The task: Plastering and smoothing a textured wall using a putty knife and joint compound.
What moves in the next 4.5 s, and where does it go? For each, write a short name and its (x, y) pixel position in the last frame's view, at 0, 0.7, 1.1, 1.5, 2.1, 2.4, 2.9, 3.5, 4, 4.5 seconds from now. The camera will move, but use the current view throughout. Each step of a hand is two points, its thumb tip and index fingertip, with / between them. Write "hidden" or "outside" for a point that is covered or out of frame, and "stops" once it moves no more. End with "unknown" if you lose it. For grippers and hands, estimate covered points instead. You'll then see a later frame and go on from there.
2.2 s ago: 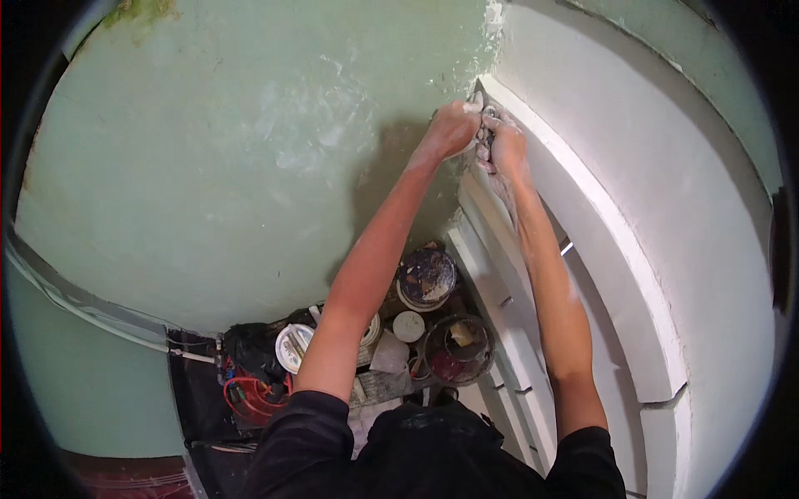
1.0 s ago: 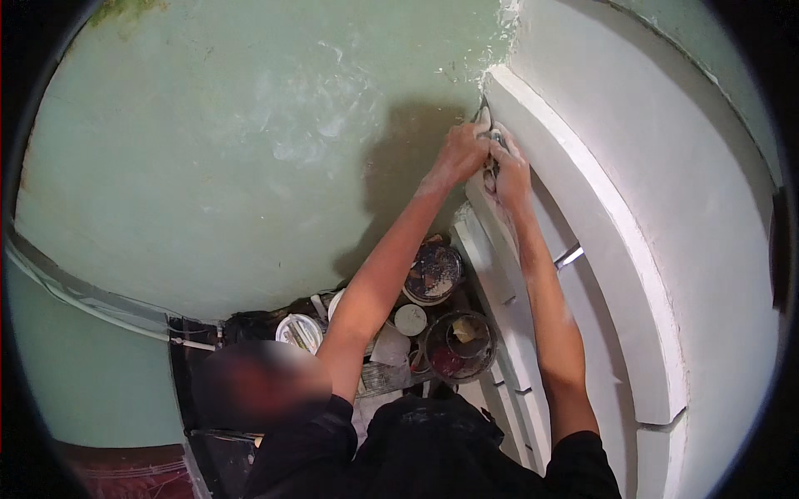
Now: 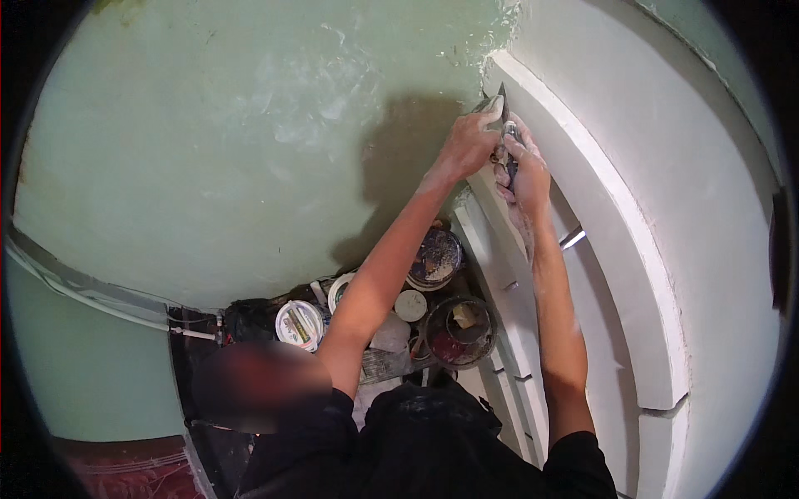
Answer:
putty knife with black handle: (509, 127) (494, 124) (501, 123) (491, 111) (546, 288) (520, 322) (506, 332) (640, 311) (627, 196) (616, 201)
folded white sandpaper: (491, 110) (479, 107) (487, 108) (479, 99) (444, 119) (471, 69) (480, 91) (489, 68) (487, 66) (481, 87)
left hand: (492, 132)/(497, 114) (482, 130)/(486, 120) (489, 134)/(491, 120) (484, 116)/(484, 109) (453, 115)/(439, 99) (486, 74)/(473, 65) (492, 91)/(486, 93) (497, 69)/(488, 65) (494, 73)/(487, 65) (490, 88)/(486, 79)
right hand: (508, 140)/(506, 120) (493, 134)/(492, 115) (497, 135)/(498, 115) (488, 121)/(491, 104) (529, 320)/(550, 282) (502, 347)/(522, 319) (492, 349)/(506, 322) (606, 343)/(650, 298) (634, 252)/(641, 211) (625, 253)/(632, 210)

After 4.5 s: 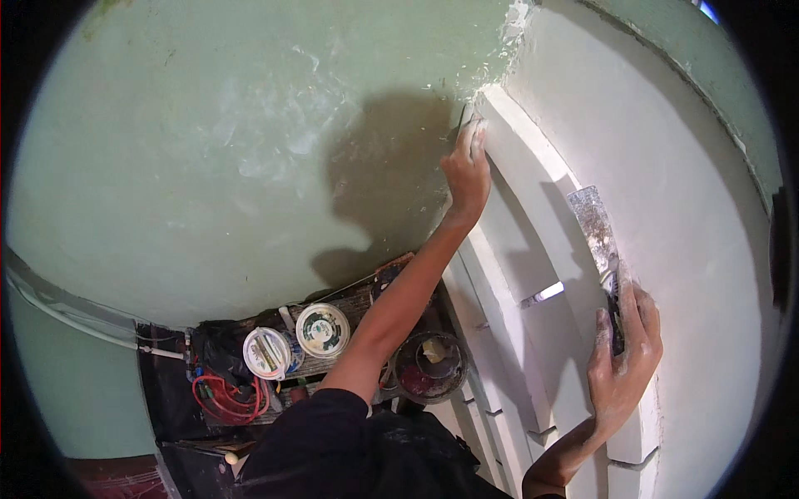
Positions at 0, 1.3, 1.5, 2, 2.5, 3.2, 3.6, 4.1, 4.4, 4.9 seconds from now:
folded white sandpaper: (472, 122) (474, 125) (473, 117) (477, 143) (473, 115) (479, 105) (495, 92) (483, 121) (470, 121) (477, 111)
left hand: (482, 125)/(478, 114) (485, 134)/(480, 127) (478, 134)/(473, 127) (486, 156)/(479, 148) (483, 124)/(473, 116) (486, 115)/(478, 112) (506, 104)/(487, 95) (490, 133)/(483, 128) (481, 120)/(471, 116) (479, 120)/(475, 117)

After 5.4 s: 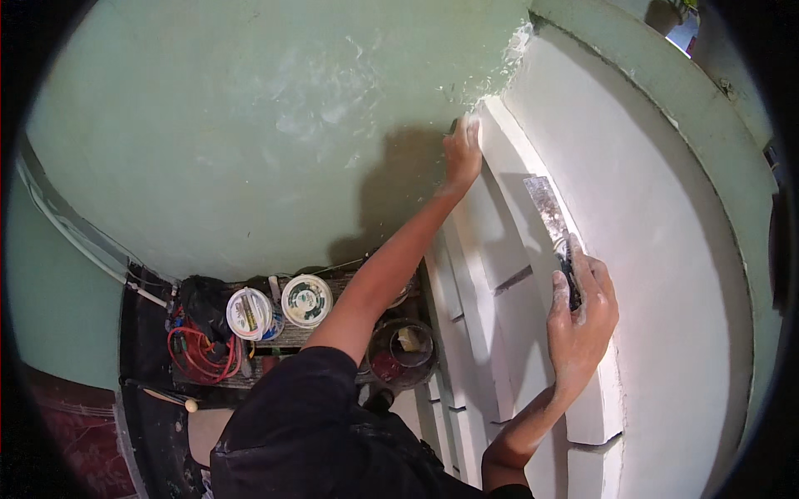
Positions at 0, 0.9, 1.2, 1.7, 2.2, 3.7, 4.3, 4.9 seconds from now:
putty knife with black handle: (559, 240) (569, 196) (537, 151) (519, 141) (512, 142) (511, 136) (506, 132) (504, 130)
folded white sandpaper: (468, 122) (434, 245) (465, 168) (494, 148) (495, 141) (492, 143) (491, 137) (488, 132)
left hand: (474, 128)/(465, 122) (450, 237)/(441, 244) (490, 168)/(481, 157) (500, 160)/(505, 121) (501, 163)/(503, 147) (502, 162)/(507, 139) (497, 155)/(501, 138) (495, 150)/(498, 145)
right hand: (566, 285)/(575, 249) (575, 232)/(589, 196) (543, 174)/(551, 142) (518, 168)/(527, 137) (514, 164)/(517, 145) (506, 167)/(521, 141) (497, 163)/(510, 143) (492, 162)/(503, 140)

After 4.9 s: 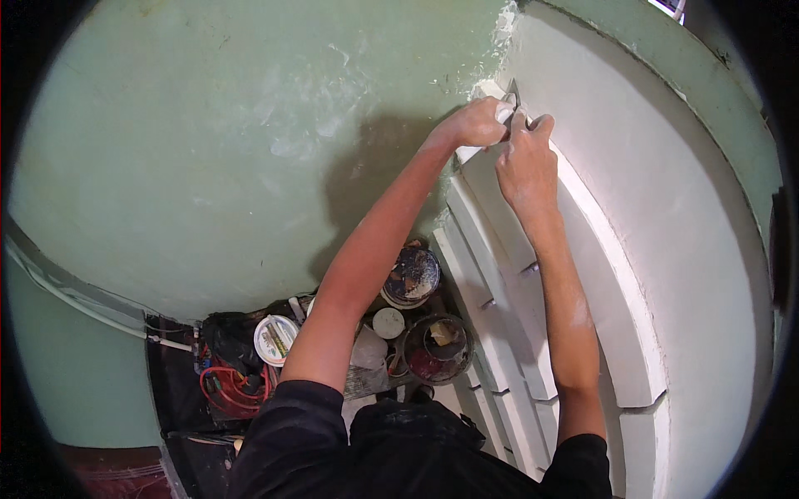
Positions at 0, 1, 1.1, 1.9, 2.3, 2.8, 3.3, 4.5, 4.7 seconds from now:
putty knife with black handle: (518, 115) (520, 105) (493, 104) (513, 110) (525, 115) (508, 106) (509, 112) (613, 182) (619, 187)
folded white sandpaper: (498, 117) (505, 105) (479, 100) (497, 112) (505, 109) (491, 103) (491, 115) (511, 95) (517, 119)
left hand: (509, 135)/(510, 129) (506, 124)/(501, 109) (493, 114)/(486, 97) (507, 132)/(503, 121) (505, 126)/(511, 117) (502, 117)/(491, 102) (494, 131)/(498, 117) (512, 103)/(518, 80) (521, 128)/(522, 108)
right hand: (512, 149)/(519, 125) (508, 132)/(518, 116) (487, 128)/(499, 111) (506, 143)/(512, 123) (525, 131)/(530, 113) (497, 130)/(512, 115) (498, 136)/(514, 118) (618, 219)/(629, 183) (623, 224)/(635, 191)

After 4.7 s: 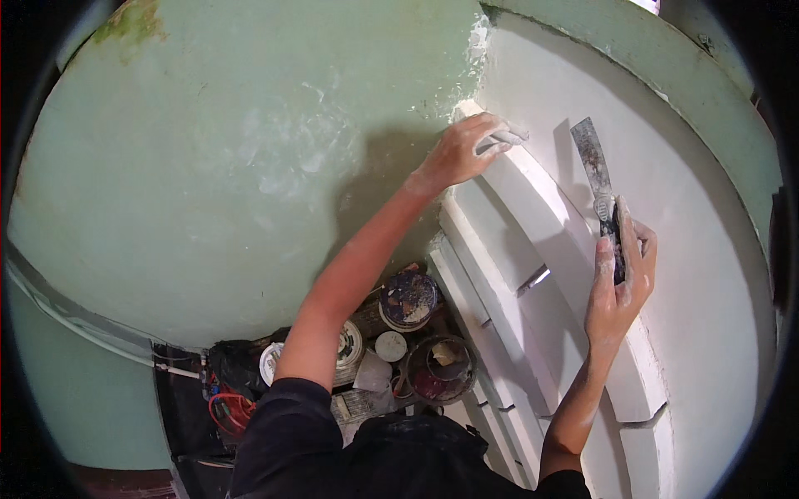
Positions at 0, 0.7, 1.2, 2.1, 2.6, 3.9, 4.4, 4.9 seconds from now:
putty knife with black handle: (604, 203) (602, 196) (601, 199) (598, 201) (595, 201) (617, 206) (659, 333) (689, 367)
folded white sandpaper: (499, 138) (480, 77) (486, 62) (495, 85) (493, 30) (551, 194) (513, 163) (581, 256)
left hand: (504, 147)/(503, 127) (482, 78)/(467, 82) (496, 78)/(487, 75) (501, 97)/(485, 89) (504, 50)/(485, 37) (529, 205)/(556, 195) (498, 171)/(502, 159) (564, 253)/(572, 246)
right hand: (609, 242)/(621, 205) (608, 235)/(622, 203) (608, 240)/(620, 205) (603, 243)/(616, 207) (601, 241)/(613, 207) (618, 246)/(635, 214) (649, 376)/(671, 339) (673, 406)/(696, 376)

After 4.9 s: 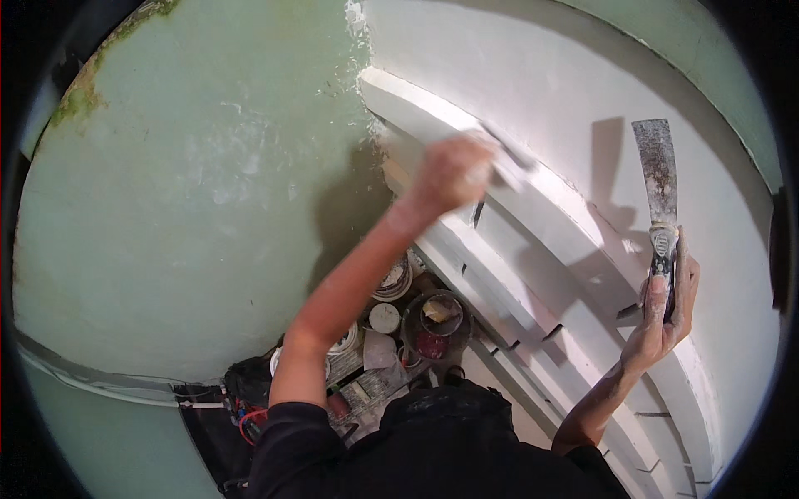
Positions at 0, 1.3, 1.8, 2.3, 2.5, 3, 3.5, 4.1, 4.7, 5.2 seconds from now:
putty knife with black handle: (663, 228) (676, 241) (673, 241) (676, 242) (671, 236) (670, 234) (667, 233) (666, 232) (667, 238) (664, 239)
folded white sandpaper: (503, 160) (442, 150) (475, 191) (495, 212) (501, 220) (506, 216) (507, 214) (482, 180) (492, 186) (494, 206)
left hand: (484, 163)/(490, 153) (455, 170)/(444, 162) (468, 191)/(486, 201) (487, 211)/(492, 206) (495, 214)/(503, 210) (492, 200)/(509, 196) (497, 205)/(516, 200) (463, 172)/(485, 164) (472, 176)/(492, 167) (482, 198)/(483, 192)
right hand: (660, 275)/(678, 238) (669, 288)/(689, 252) (666, 287)/(685, 254) (666, 288)/(688, 256) (664, 283)/(687, 252) (664, 279)/(682, 251) (663, 276)/(676, 250) (663, 276)/(677, 249) (662, 282)/(678, 254) (653, 285)/(679, 250)

